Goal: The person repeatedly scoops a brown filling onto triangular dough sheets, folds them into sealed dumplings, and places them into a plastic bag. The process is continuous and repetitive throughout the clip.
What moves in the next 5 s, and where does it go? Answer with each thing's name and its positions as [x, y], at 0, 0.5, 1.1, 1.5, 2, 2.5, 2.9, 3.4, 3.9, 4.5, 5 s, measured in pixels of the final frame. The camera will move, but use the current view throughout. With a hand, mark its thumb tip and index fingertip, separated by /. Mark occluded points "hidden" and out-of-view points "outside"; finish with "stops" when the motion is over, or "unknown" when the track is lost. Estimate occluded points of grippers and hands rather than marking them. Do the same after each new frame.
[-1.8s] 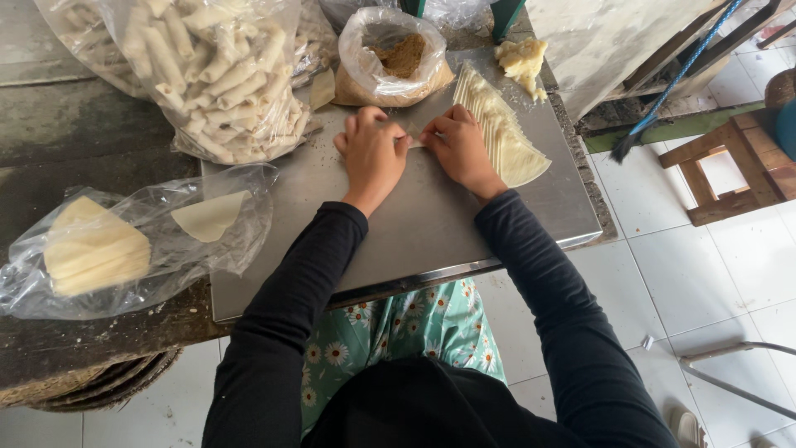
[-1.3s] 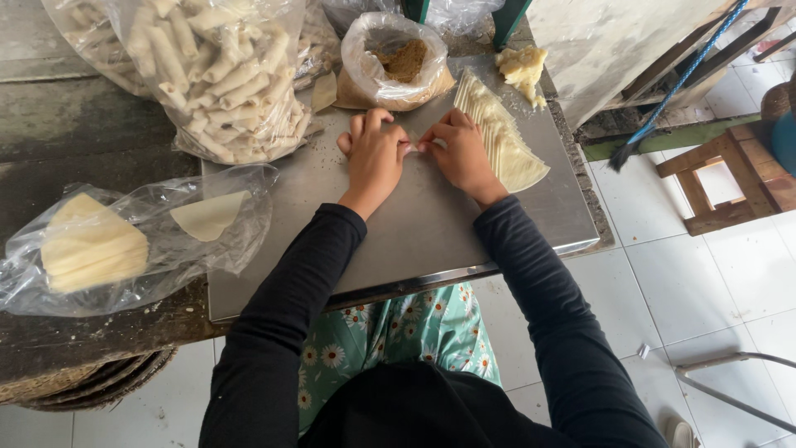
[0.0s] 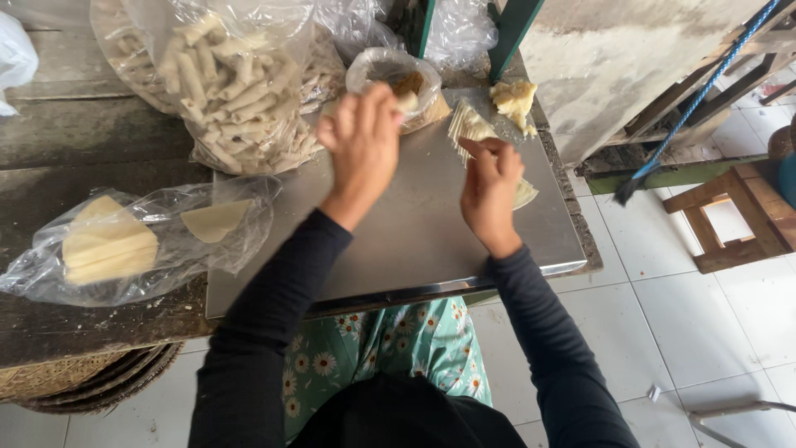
small pale plastic spoon: hidden hidden hidden hidden [382, 82] [391, 88] [380, 80] [372, 73] [395, 67] [391, 85] [427, 84]
triangular dough wrapper: hidden [498, 190] [529, 149] [426, 174] stops
left hand: [401, 108]/[386, 106] [250, 2]/outside [484, 215]/[491, 204] [413, 162]/[412, 166] [407, 175]/[401, 172] stops
right hand: [472, 165]/[461, 142] [490, 213]/[491, 197] [558, 126]/[556, 124] [440, 137]/[432, 132] [396, 100]/[393, 78] [402, 94]/[396, 80] [385, 85]/[384, 79] [368, 78]/[369, 69] [390, 43]/[398, 44] [401, 68]/[402, 68] [467, 74]/[453, 75]

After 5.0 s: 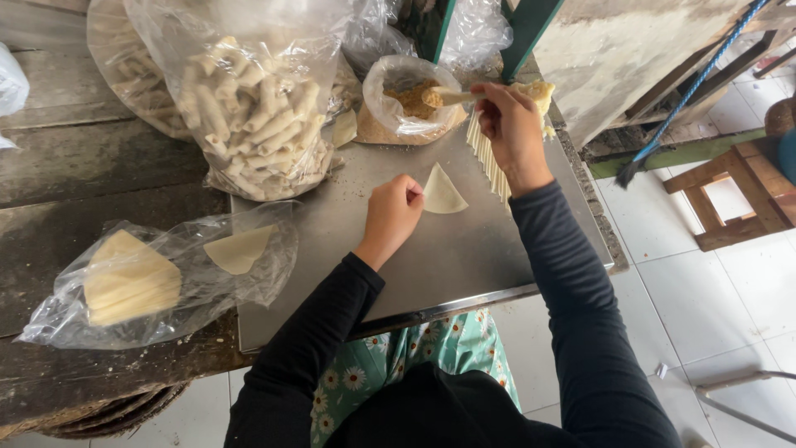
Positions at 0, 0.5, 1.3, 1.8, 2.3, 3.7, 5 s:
small pale plastic spoon: [448, 97] [454, 188] [473, 185] [409, 100] stops
left hand: [421, 195]/[418, 192] [421, 202]/[420, 193] [424, 192]/[420, 189] [436, 200]/[432, 196] [441, 201]/[434, 202] [433, 204]/[425, 200] [434, 182]/[429, 182]
right hand: [493, 88]/[477, 90] [478, 188]/[468, 184] [494, 200]/[486, 194] [437, 124]/[446, 98] [465, 205]/[475, 200] [446, 205]/[451, 198] [447, 181]/[448, 179]

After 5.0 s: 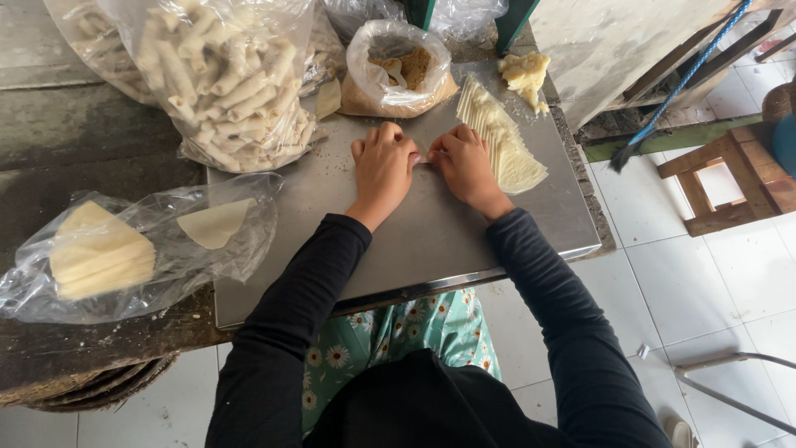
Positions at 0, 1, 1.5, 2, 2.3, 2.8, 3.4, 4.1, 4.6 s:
small pale plastic spoon: [394, 71] [394, 71] [394, 71] [394, 71] [394, 71] [394, 71] [394, 71] [394, 71] [384, 41]
triangular dough wrapper: [422, 158] [429, 144] [411, 66] hidden hidden hidden hidden hidden hidden
triangular dough wrapper: hidden hidden hidden hidden [518, 180] [526, 155] [453, 110] [411, 149] [410, 146]
left hand: [419, 157]/[414, 157] [419, 155]/[420, 130] [399, 81]/[381, 70] [413, 68]/[396, 37] [495, 195]/[502, 191] [493, 184]/[497, 180] [415, 155]/[415, 149] [391, 158]/[390, 147] [392, 153]/[391, 145]
right hand: [432, 156]/[434, 154] [459, 155]/[437, 119] [476, 137]/[457, 115] [499, 130]/[487, 110] [518, 171]/[518, 158] [542, 144]/[542, 140] [465, 100]/[462, 92] [405, 67]/[403, 53] [395, 28]/[390, 24]

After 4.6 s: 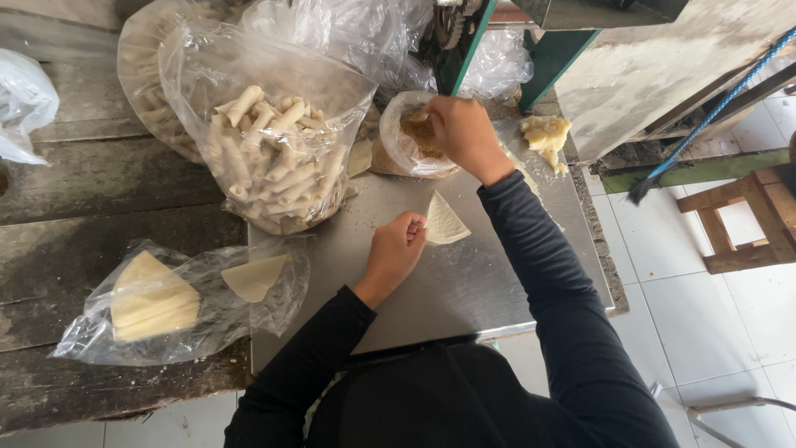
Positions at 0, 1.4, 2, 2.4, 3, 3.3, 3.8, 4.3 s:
small pale plastic spoon: [419, 117] [419, 127] [458, 124] [458, 215] [464, 240] [470, 237] [426, 142] [426, 142]
left hand: [426, 229]/[424, 220] [429, 230]/[420, 218] [426, 234]/[424, 225] [426, 235]/[423, 222] [426, 235]/[423, 221] [428, 236]/[425, 222] [434, 236]/[434, 226] [439, 244]/[439, 238]
right hand: [432, 116]/[428, 111] [427, 114]/[429, 112] [503, 112]/[490, 112] [495, 203]/[485, 203] [488, 266]/[481, 254] [491, 254]/[487, 247] [456, 170]/[460, 143] [468, 240]/[476, 236]

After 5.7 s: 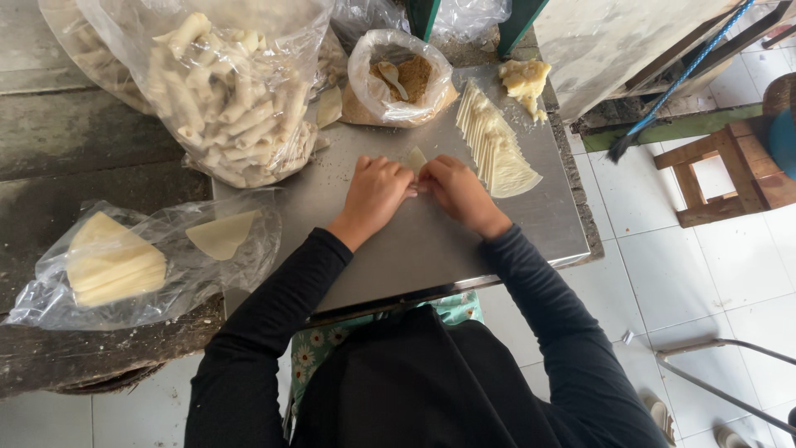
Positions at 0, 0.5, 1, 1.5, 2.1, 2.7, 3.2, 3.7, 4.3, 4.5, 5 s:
triangular dough wrapper: hidden hidden hidden hidden hidden hidden hidden [520, 179] [530, 131] [522, 104] [425, 164]
left hand: [414, 187]/[406, 185] [415, 176]/[409, 176] [413, 175]/[409, 174] [411, 186]/[407, 186] [410, 144]/[405, 140] outside [486, 191]/[493, 177] [490, 188]/[497, 183] [491, 189]/[497, 184] [484, 195]/[491, 182] [411, 170]/[404, 156]
right hand: [422, 189]/[426, 180] [420, 181]/[427, 171] [420, 178]/[424, 170] [427, 189]/[428, 182] [428, 127]/[439, 124] [546, 161]/[548, 161] [500, 191]/[504, 183] [545, 187]/[526, 178] [544, 121]/[546, 116] [529, 97]/[533, 91] [428, 105]/[433, 93]

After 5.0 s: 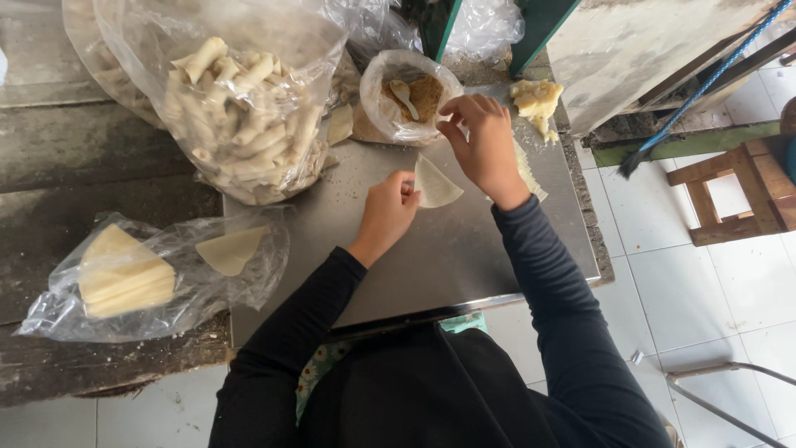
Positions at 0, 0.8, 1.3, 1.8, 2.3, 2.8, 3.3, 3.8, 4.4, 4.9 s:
small pale plastic spoon: [403, 96] [395, 78] [399, 85] [434, 83] [450, 179] [440, 201] [465, 169] [410, 102] stops
left hand: [421, 192]/[414, 177] [417, 197]/[413, 178] [417, 197]/[410, 180] [415, 198]/[406, 189] [411, 197]/[403, 189] [411, 197]/[402, 187] [411, 194]/[407, 186] [423, 198]/[420, 197] [427, 210]/[423, 204] [422, 206]/[421, 205]
right hand: [439, 129]/[444, 119] [402, 59]/[408, 59] [413, 83]/[410, 78] [470, 68]/[461, 68] [493, 170]/[483, 167] [469, 226]/[461, 214] [495, 189]/[490, 184] [459, 178]/[468, 166] [438, 199]/[440, 190] [435, 210]/[428, 193]

